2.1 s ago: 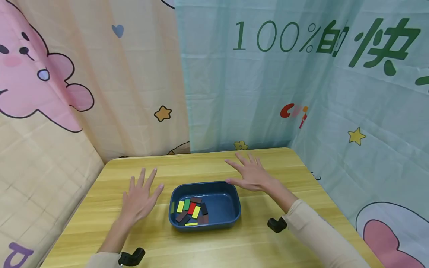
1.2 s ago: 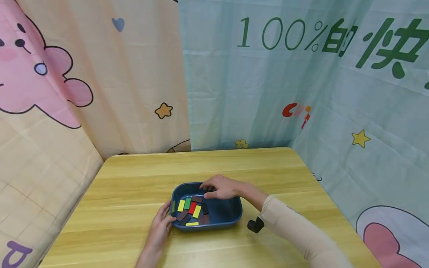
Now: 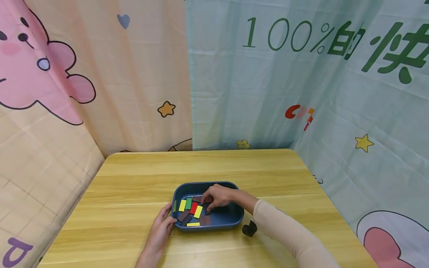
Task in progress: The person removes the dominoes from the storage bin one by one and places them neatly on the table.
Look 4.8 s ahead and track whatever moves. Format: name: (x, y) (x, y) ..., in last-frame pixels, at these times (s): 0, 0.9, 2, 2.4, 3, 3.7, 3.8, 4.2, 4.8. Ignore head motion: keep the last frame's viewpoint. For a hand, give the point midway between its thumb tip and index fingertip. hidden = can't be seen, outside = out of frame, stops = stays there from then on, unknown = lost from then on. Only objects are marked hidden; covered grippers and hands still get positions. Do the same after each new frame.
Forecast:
black domino: (206, 208) (217, 191) (247, 184) (252, 192) stops
right hand: (203, 209) (212, 193) (244, 181) (249, 189) (251, 189) (251, 185) (251, 184) (248, 182) (234, 181)

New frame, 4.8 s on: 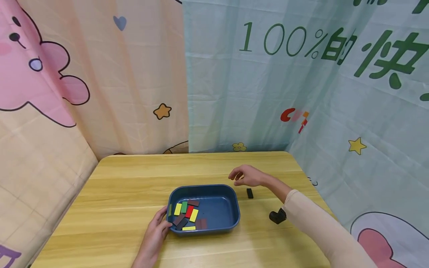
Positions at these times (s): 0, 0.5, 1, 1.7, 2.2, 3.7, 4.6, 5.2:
brown domino: (204, 223) (204, 223) (204, 223) (204, 223) (205, 223) (206, 199) (224, 184) (247, 182)
right hand: (231, 183) (216, 188) (203, 196) (199, 218) (202, 224) (207, 202) (227, 189) (248, 186)

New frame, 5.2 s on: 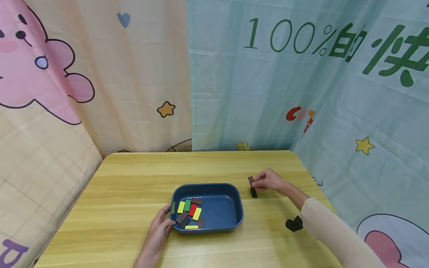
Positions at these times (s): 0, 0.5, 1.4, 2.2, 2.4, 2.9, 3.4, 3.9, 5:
brown domino: (251, 181) (262, 190) stops
right hand: (252, 185) (262, 194) (264, 197) (254, 186) (249, 187) (233, 189) (220, 190) (205, 200) (196, 228)

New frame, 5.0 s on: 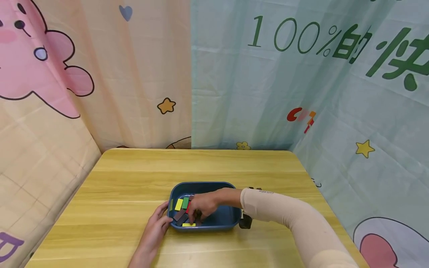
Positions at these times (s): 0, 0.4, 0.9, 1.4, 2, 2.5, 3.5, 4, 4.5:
brown domino: (198, 221) (197, 220) (197, 219) (196, 203) (199, 195) (215, 183) (257, 181) (267, 189) (268, 192)
right hand: (194, 226) (196, 227) (196, 222) (197, 208) (199, 199) (214, 186) (255, 183) (267, 190) (267, 193)

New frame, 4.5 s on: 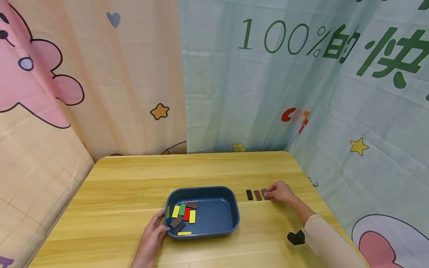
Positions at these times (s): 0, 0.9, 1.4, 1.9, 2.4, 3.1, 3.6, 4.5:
right hand: (265, 195) (265, 191) (258, 188) (247, 185) (233, 183) (203, 194) (192, 206) (189, 210)

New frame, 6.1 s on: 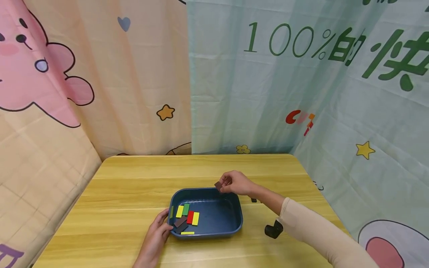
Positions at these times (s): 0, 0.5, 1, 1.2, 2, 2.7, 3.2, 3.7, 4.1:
brown domino: (219, 185) (238, 188) (252, 197) (258, 199) (277, 196) stops
right hand: (219, 190) (238, 190) (253, 199) (258, 202) (278, 196) (280, 199) (275, 190) (262, 185) (251, 184)

